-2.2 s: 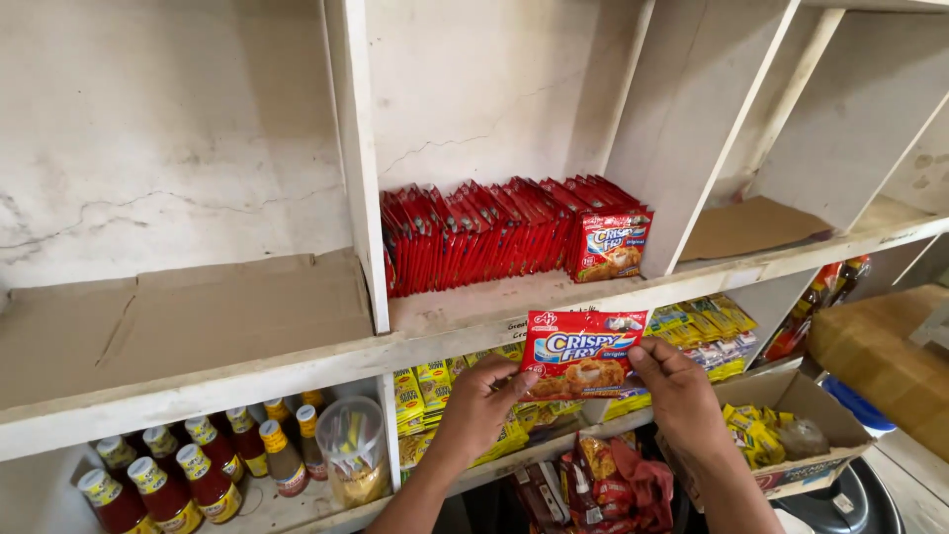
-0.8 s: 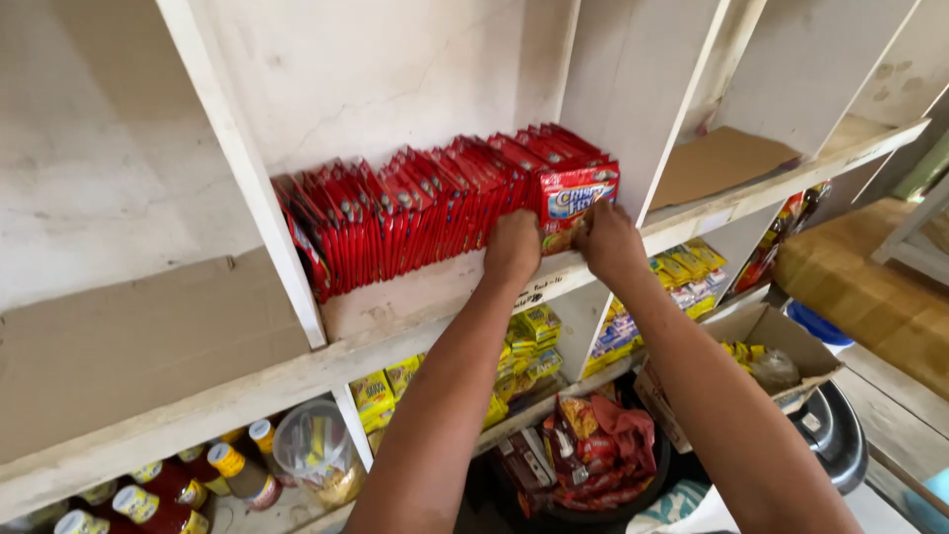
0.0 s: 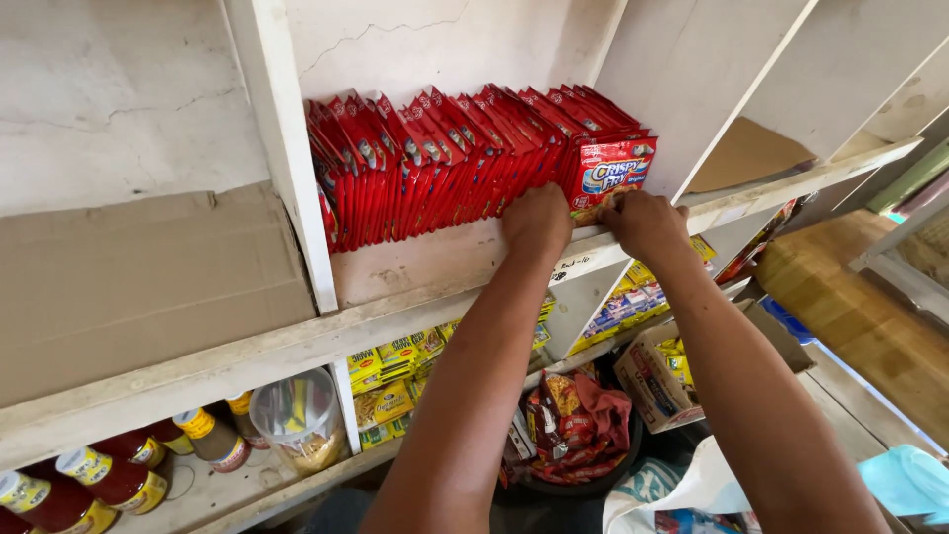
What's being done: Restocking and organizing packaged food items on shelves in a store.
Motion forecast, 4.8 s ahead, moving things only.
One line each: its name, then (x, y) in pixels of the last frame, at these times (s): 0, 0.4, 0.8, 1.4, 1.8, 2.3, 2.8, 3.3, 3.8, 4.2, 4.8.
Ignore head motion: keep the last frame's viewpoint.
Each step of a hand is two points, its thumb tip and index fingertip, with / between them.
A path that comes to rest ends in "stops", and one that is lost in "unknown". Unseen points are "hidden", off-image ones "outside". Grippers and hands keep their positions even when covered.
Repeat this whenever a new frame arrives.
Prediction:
red Crispy Fry packet: (614, 178) (613, 180) (616, 177) (593, 204) stops
red Crispy Fry packet: hidden hidden hidden hidden hidden hidden hidden hidden hidden outside (736, 525)
left hand: (561, 217)/(553, 205) (553, 204)/(553, 204) (595, 223)/(555, 209) (596, 221)/(574, 219) (728, 524)/(714, 512) outside outside outside outside outside outside
right hand: (602, 212)/(619, 219) (604, 212)/(617, 219) (617, 200)/(622, 216) (658, 289)/(657, 268) (766, 530)/(734, 525) outside (669, 532)/outside outside outside outside outside

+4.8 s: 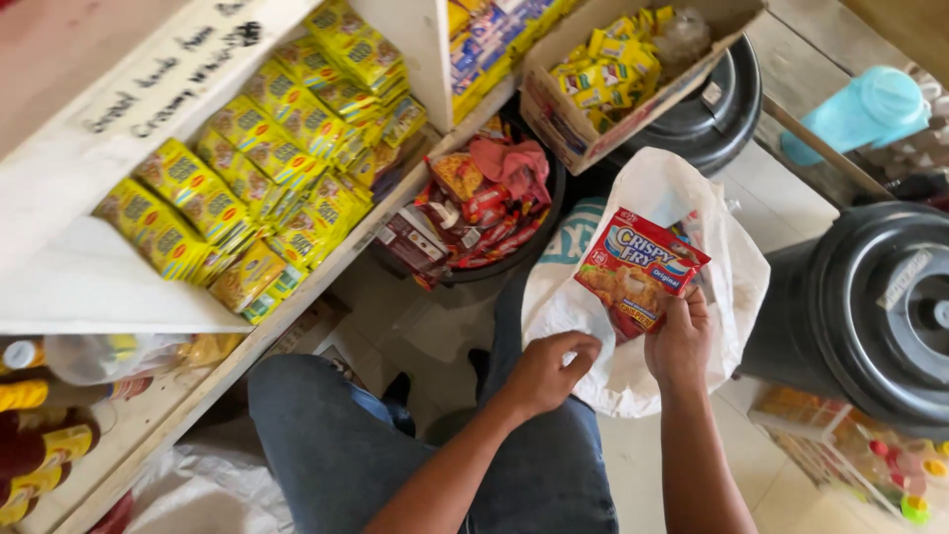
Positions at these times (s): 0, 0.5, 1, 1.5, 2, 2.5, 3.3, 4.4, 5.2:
red Crispy Fry packet: (639, 270) (437, 295) (316, 346) (314, 360) (311, 359) (340, 358) (330, 359) (302, 359) (331, 352)
left hand: (594, 353)/(597, 344) (371, 322)/(396, 309) (228, 369)/(284, 333) (276, 360)/(319, 322) (292, 353)/(325, 312) (310, 349)/(346, 319) (302, 365)/(315, 326) (272, 353)/(308, 322) (309, 337)/(340, 310)
right hand: (667, 290)/(669, 289) (488, 294)/(488, 290) (339, 322)/(327, 323) (299, 366)/(303, 309) (268, 394)/(278, 313) (316, 348)/(322, 288) (287, 400)/(281, 329) (280, 410)/(285, 325) (282, 396)/(297, 313)

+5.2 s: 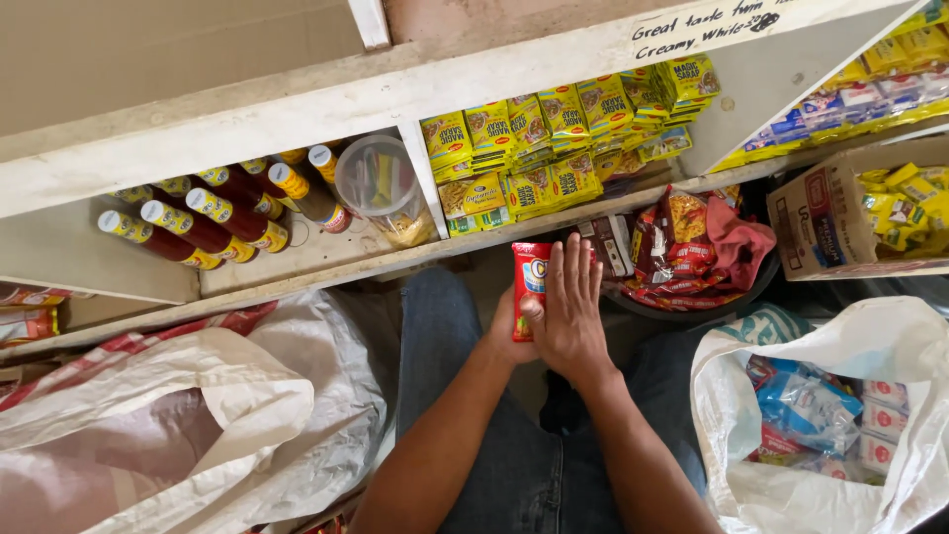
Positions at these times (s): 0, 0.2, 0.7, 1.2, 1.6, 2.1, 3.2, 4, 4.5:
red Crispy Fry packet: (552, 292) (548, 286) (545, 287) (564, 302) (573, 301) (567, 311) (547, 296) (548, 308) (579, 300)
left hand: (527, 269)/(565, 264) (512, 283)/(546, 251) (514, 274)/(550, 254) (537, 267)/(587, 277) (550, 276)/(564, 287) (538, 273)/(556, 284) (494, 323)/(549, 254) (523, 268)/(577, 277) (546, 271)/(565, 284)
right hand: (519, 302)/(559, 247) (496, 317)/(535, 251) (518, 309)/(544, 252) (609, 266)/(595, 270) (618, 268)/(611, 285) (609, 273)/(604, 290) (487, 327)/(520, 258) (605, 268)/(588, 262) (631, 262)/(623, 278)

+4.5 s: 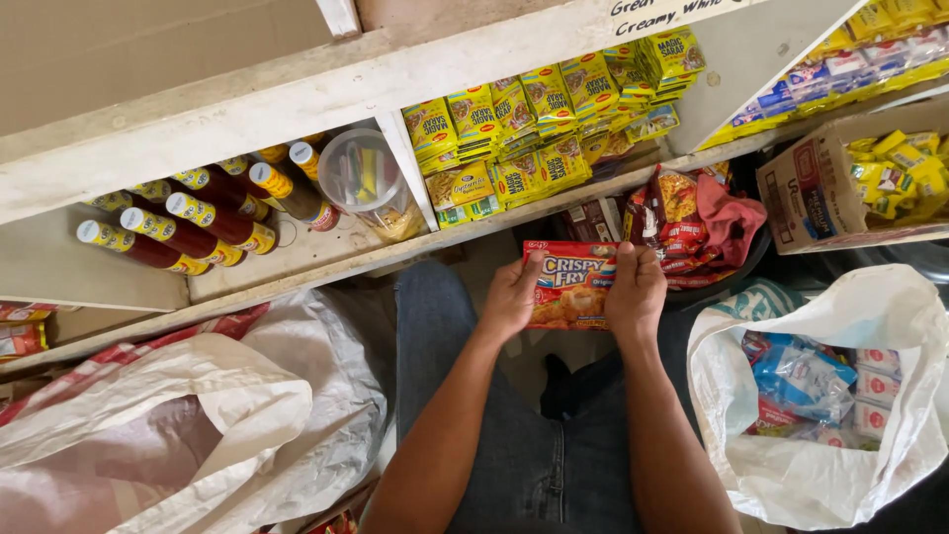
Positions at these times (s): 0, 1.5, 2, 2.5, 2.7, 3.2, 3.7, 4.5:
red Crispy Fry packet: (572, 285) (571, 278) (667, 205) (748, 80) (781, 22) outside outside outside
left hand: (538, 256)/(558, 269) (527, 262)/(527, 265) (596, 217)/(595, 218) (664, 97)/(657, 98) (716, 25)/(707, 29) outside outside outside
right hand: (624, 244)/(616, 261) (623, 268)/(612, 268) (783, 181)/(748, 168) (854, 101)/(828, 93) (898, 28)/(871, 35) outside outside outside

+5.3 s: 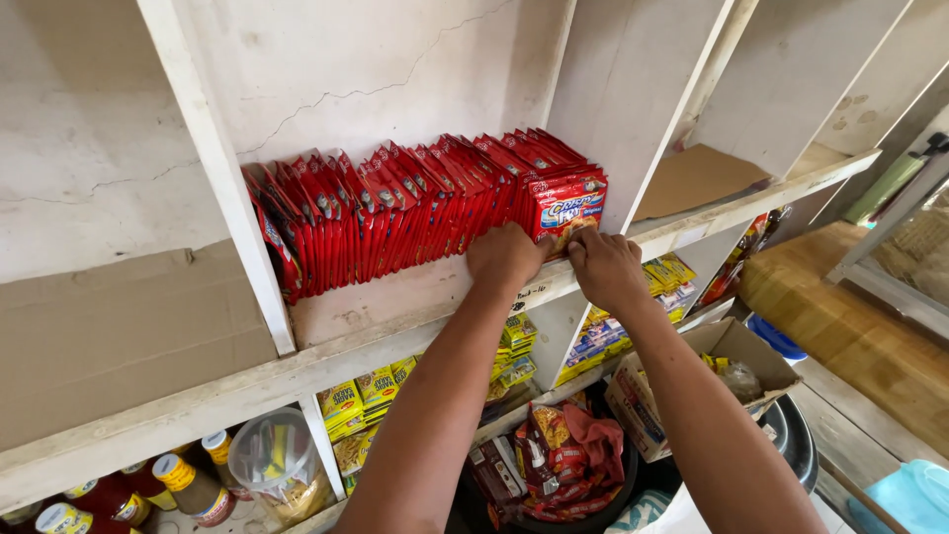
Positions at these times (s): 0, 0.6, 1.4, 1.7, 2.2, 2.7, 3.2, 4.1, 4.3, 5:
red Crispy Fry packet: (569, 212) (569, 208) (581, 232) stops
left hand: (554, 239)/(519, 246) (555, 241)/(521, 249) (710, 500)/(706, 498) outside outside outside outside outside outside outside
right hand: (574, 245)/(577, 244) (576, 243)/(579, 242) outside outside outside outside outside outside outside outside

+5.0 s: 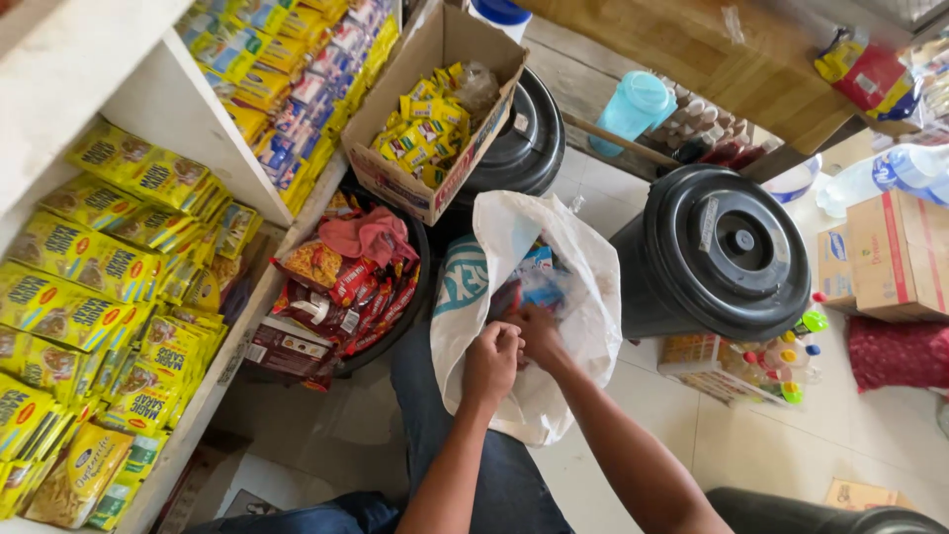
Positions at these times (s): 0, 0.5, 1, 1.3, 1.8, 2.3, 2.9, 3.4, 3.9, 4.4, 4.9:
red Crispy Fry packet: hidden (552, 314) (537, 330) (563, 307) (558, 329) (510, 404) (250, 440) (208, 503) (205, 519) (237, 512) outside
left hand: (514, 329)/(519, 332) (459, 383)/(478, 379) (414, 412)/(434, 406) (407, 409)/(426, 405) (387, 417)/(408, 411) (422, 427)/(443, 414) outside/(185, 483) outside/(159, 477) outside/(140, 502) (209, 509)/(236, 450) outside/(191, 473)
right hand: (507, 317)/(514, 321) (576, 323)/(573, 308) (572, 318)/(566, 305) (601, 299)/(597, 292) (582, 302)/(583, 300) (528, 363)/(519, 369) (292, 395)/(274, 393) (257, 433)/(250, 416) outside/(121, 529) outside/(199, 460) outside/(137, 528)

